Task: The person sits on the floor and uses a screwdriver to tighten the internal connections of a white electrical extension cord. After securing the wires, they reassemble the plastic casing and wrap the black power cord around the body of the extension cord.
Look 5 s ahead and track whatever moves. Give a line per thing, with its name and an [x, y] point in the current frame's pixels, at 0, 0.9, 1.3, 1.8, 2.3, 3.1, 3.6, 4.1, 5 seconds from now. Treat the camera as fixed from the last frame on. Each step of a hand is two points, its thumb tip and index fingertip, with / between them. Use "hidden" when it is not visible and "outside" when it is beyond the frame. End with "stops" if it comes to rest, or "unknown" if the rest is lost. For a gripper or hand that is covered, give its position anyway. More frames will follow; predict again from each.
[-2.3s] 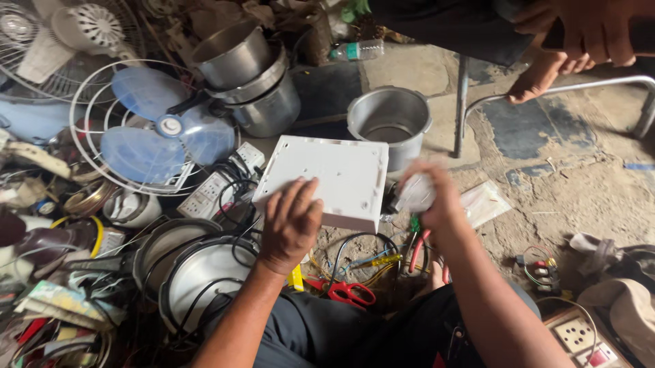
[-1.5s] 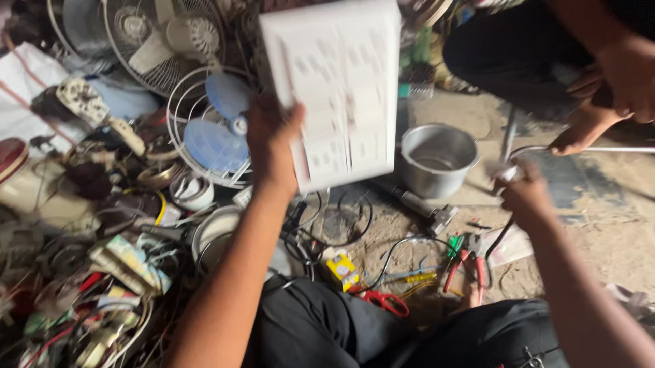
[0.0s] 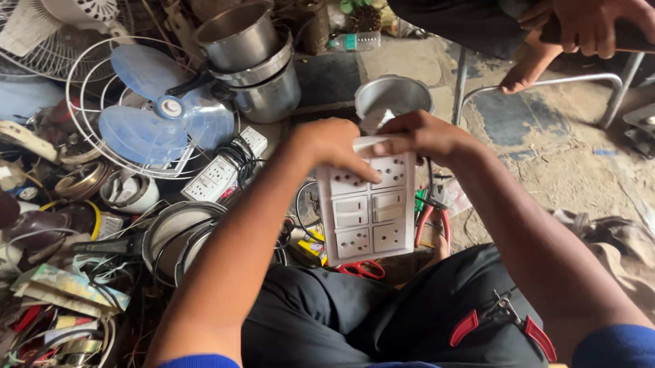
white extension board with black cord: [368, 202] [299, 79] [314, 121] [282, 77] [327, 144] [259, 77] [278, 79] [137, 118] [383, 100]
left hand: [371, 177]/[356, 149] [233, 128]/[249, 105] [287, 130]/[272, 96] [259, 108]/[236, 98] [258, 157]/[260, 114] [253, 115]/[212, 100] [169, 114]/[172, 71] [100, 149]/[42, 91] [293, 137]/[280, 100]
right hand: [381, 148]/[379, 138] [385, 96]/[367, 89] [392, 114]/[386, 102] [333, 234]/[337, 231] [381, 13]/[377, 16] [394, 181]/[388, 173] [348, 62]/[341, 58] [352, 73]/[353, 55] [389, 94]/[390, 94]

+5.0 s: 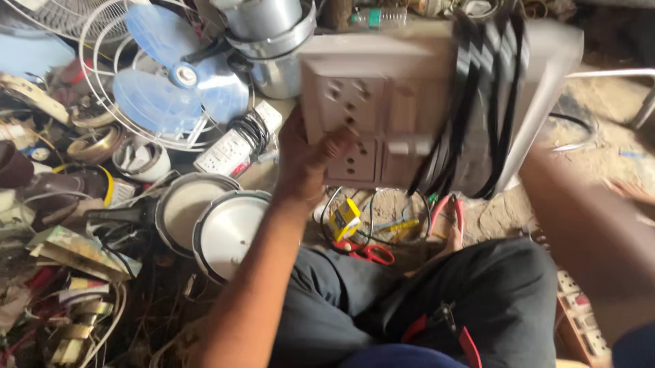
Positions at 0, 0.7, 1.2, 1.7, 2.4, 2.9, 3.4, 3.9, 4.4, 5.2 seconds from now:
white extension board with black cord: [430, 112] [413, 143] [287, 110] [276, 74] [263, 154] [378, 216] [375, 193] [289, 213] [375, 282] [312, 257]
left hand: [346, 135]/[331, 98] [351, 152]/[338, 111] [269, 134]/[264, 137] [242, 103]/[247, 90] [254, 173]/[241, 172] [341, 212]/[338, 187] [310, 199]/[327, 187] [275, 232]/[287, 203] [265, 244]/[272, 219] [259, 279]/[266, 262]
right hand: [430, 108]/[428, 108] [448, 86]/[452, 82] [460, 208]/[462, 206] [584, 115]/[589, 108] [430, 186]/[425, 181] [461, 120]/[456, 111] [433, 163]/[432, 159] [588, 140]/[585, 142] [605, 165]/[605, 166] [434, 232]/[424, 195]

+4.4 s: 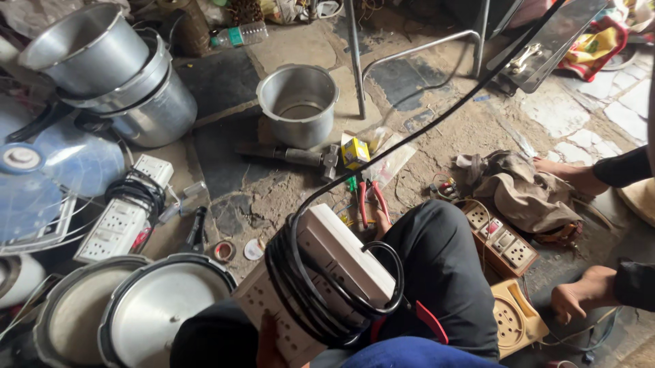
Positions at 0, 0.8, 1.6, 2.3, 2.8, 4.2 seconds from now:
white extension board with black cord: [315, 286] [245, 288] [228, 290] [199, 299] [209, 306] [216, 306]
left hand: [177, 309]/[178, 274] [191, 343]/[196, 317] [251, 296]/[187, 267] [235, 314]/[176, 277] [256, 333]/[191, 293] [136, 317]/[153, 297]
right hand: [469, 94]/[469, 95] [351, 216]/[330, 182] [249, 255]/[268, 214] [289, 256]/[280, 245] [270, 240]/[257, 258] [266, 239]/[236, 260]

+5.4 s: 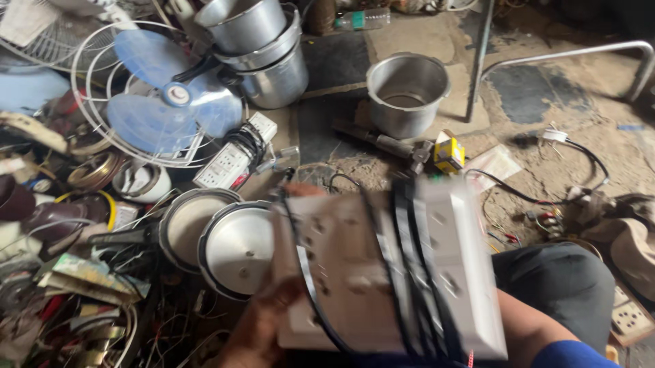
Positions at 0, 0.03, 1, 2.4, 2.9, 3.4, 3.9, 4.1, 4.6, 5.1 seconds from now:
white extension board with black cord: [387, 274] [392, 281] [327, 192] [397, 170] [398, 140] [362, 112] [400, 134] [424, 181] [430, 205] [399, 167]
left hand: [298, 282]/[303, 252] [306, 289]/[309, 255] [304, 207]/[302, 183] [339, 193]/[348, 183] [358, 170]/[357, 150] [352, 146]/[325, 127] [392, 172]/[367, 144] [394, 200]/[385, 163] [361, 216]/[374, 186] [366, 199]/[380, 181]
right hand: [373, 251]/[371, 234] [375, 253]/[373, 236] [438, 190]/[412, 190] [480, 141]/[448, 144] [464, 171]/[439, 184] [445, 212]/[446, 199] [518, 147]/[535, 132] [525, 131]/[551, 99] [467, 116]/[468, 110] [460, 168]/[451, 162]

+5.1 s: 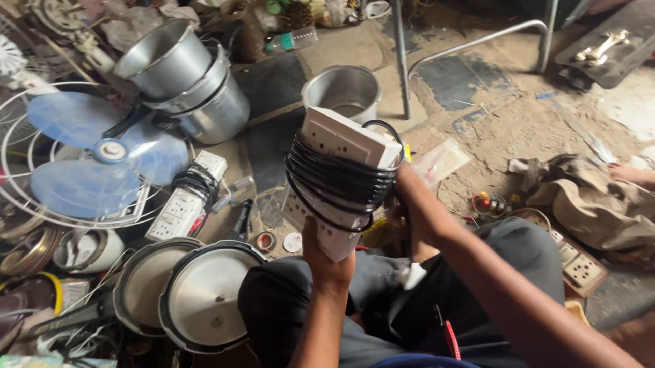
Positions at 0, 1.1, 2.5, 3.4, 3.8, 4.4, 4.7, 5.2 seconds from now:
white extension board with black cord: [341, 182] [346, 238] [335, 212] [295, 219] [278, 218] [274, 220] [277, 216] [284, 172]
small red-handled wire cutters: [448, 334] [448, 334] [448, 334] [424, 341] [391, 219] [372, 215] [363, 213] [347, 209]
left hand: [316, 221]/[327, 198] [292, 242]/[310, 233] [284, 233]/[287, 217] [246, 246]/[260, 224] [232, 247]/[250, 227] [225, 248]/[245, 223] [229, 245]/[250, 225] [237, 217]/[262, 185]
right hand: [394, 172]/[388, 166] [371, 199]/[357, 183] [384, 189]/[392, 173] [439, 330]/[430, 296] [415, 222]/[419, 217] [380, 249]/[374, 226] [504, 239]/[507, 226] [556, 322]/[577, 317]

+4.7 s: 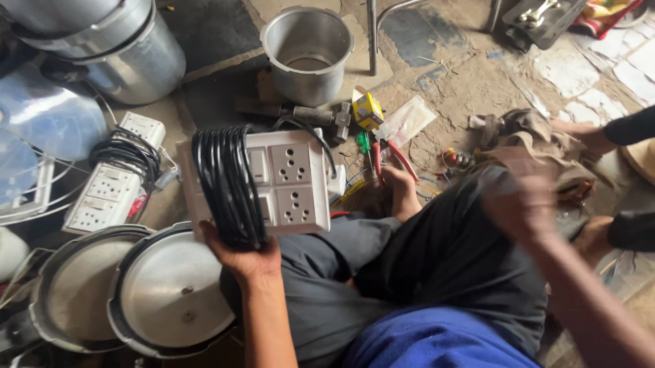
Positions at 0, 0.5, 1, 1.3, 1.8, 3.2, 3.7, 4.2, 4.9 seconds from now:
white extension board with black cord: [256, 184] [264, 130] [320, 98] [348, 25] outside outside outside outside outside
small red-handled wire cutters: [353, 169] [336, 167] stops
left hand: [205, 225]/[226, 199] [214, 192]/[240, 149] [266, 166]/[289, 113] [301, 53]/[301, 35] outside outside outside outside outside
right hand: [496, 179]/[499, 165] [523, 246]/[539, 239] [547, 221]/[545, 223] [553, 187]/[551, 194] [527, 148]/[518, 141] [563, 18]/[538, 5] outside outside outside

